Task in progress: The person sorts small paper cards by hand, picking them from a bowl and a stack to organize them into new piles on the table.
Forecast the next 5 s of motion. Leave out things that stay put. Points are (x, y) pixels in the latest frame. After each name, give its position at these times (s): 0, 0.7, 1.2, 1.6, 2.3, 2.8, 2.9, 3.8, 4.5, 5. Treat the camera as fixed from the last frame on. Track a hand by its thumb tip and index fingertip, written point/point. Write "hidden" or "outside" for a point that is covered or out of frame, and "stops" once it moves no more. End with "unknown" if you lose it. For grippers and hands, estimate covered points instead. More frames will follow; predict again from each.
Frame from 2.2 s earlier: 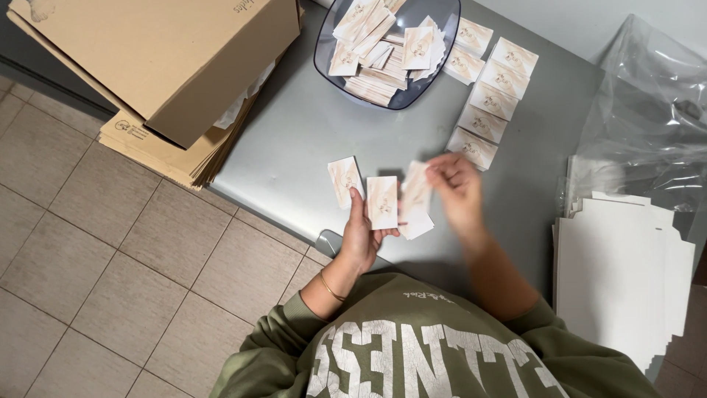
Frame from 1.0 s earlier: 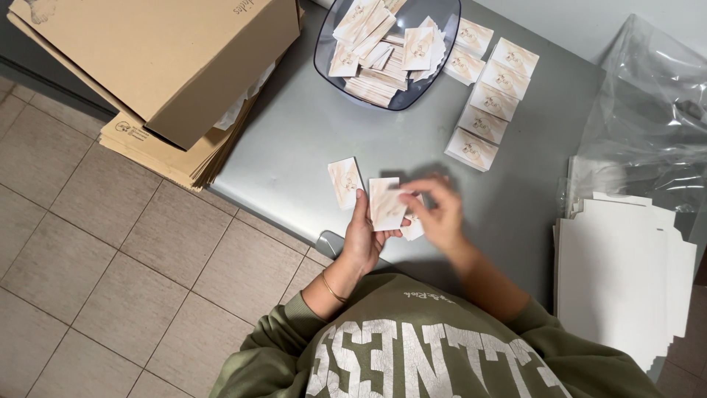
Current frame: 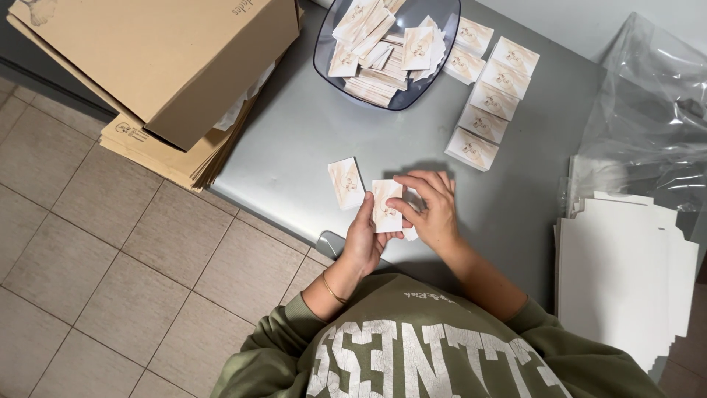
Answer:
right hand: (389, 203)/(398, 180) (390, 202)/(402, 187) (411, 203)/(414, 192) (388, 202)/(395, 177) (419, 191)/(426, 178) (410, 200)/(415, 183) (410, 189)/(414, 176) (414, 193)/(420, 183) (402, 192)/(404, 172) (389, 201)/(398, 185)

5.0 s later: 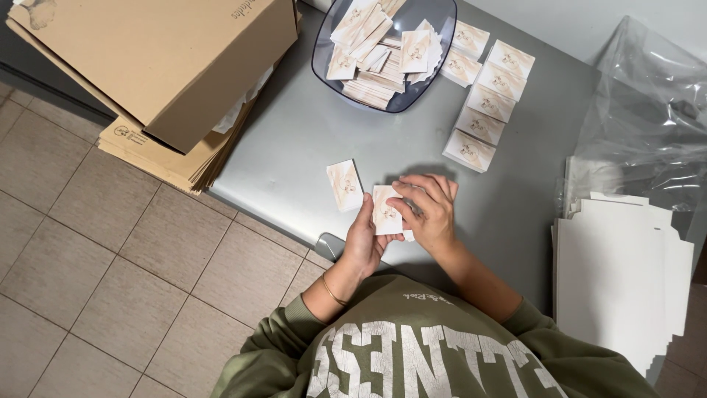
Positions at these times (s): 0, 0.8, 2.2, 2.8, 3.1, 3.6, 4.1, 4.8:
loose pile of printed paper cards: (408, 233) (408, 233) (433, 195) (475, 167) (479, 112) (459, 41) (461, 39) (464, 48)
left hand: (365, 195)/(394, 199) (362, 203)/(376, 198) (417, 208)/(409, 172) (422, 193)/(443, 155) (443, 196)/(447, 135) (416, 249)/(405, 210) (410, 248)/(398, 209) (407, 250)/(396, 211)
right hand: (389, 202)/(397, 187) (404, 203)/(425, 180) (410, 203)/(423, 176) (432, 190)/(435, 166) (458, 145)/(455, 136) (446, 67)/(448, 62) (451, 70)/(449, 64) (436, 89)/(422, 79)

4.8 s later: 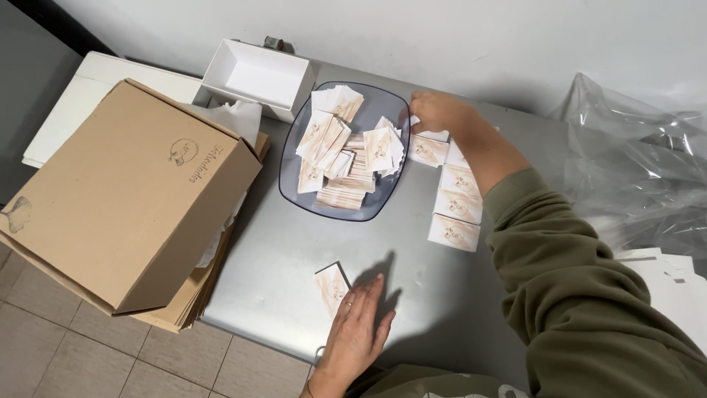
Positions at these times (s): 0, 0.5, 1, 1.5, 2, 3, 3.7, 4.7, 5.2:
loose pile of printed paper cards: (426, 125) (428, 101) stops
stack of printed paper cards: (334, 287) (334, 287) (347, 271) (345, 264) (357, 306) (338, 286) (354, 302) (344, 297) (346, 299)
printed paper card: hidden hidden hidden hidden hidden (396, 250) hidden (393, 268) (393, 268)
left hand: (391, 315)/(377, 276) (346, 304)/(329, 273) (334, 279)/(311, 245) (338, 267)/(314, 236) (356, 249)/(389, 252) (326, 243)/(362, 238) (348, 248)/(380, 246) stops
right hand: (414, 134)/(400, 125) (456, 97)/(457, 84) (349, 280)/(339, 223) (360, 269)/(341, 219) (373, 307)/(368, 241) (397, 236)/(399, 229) (364, 270)/(373, 237) (383, 242)/(387, 227) (360, 267)/(369, 242)

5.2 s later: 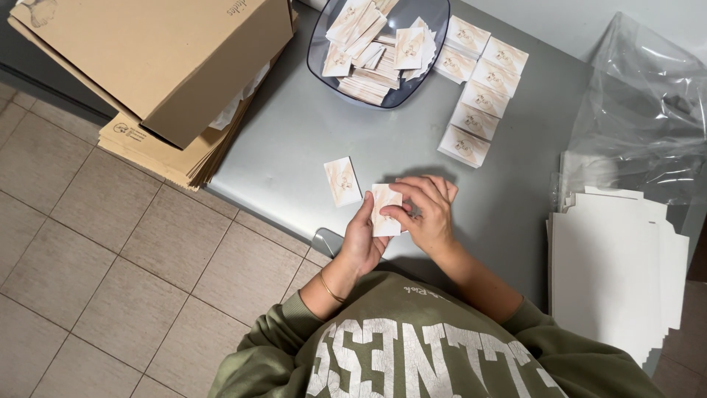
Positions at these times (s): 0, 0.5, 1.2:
right hand: (382, 211)/(394, 186) (385, 207)/(397, 184) (403, 195)/(408, 182)

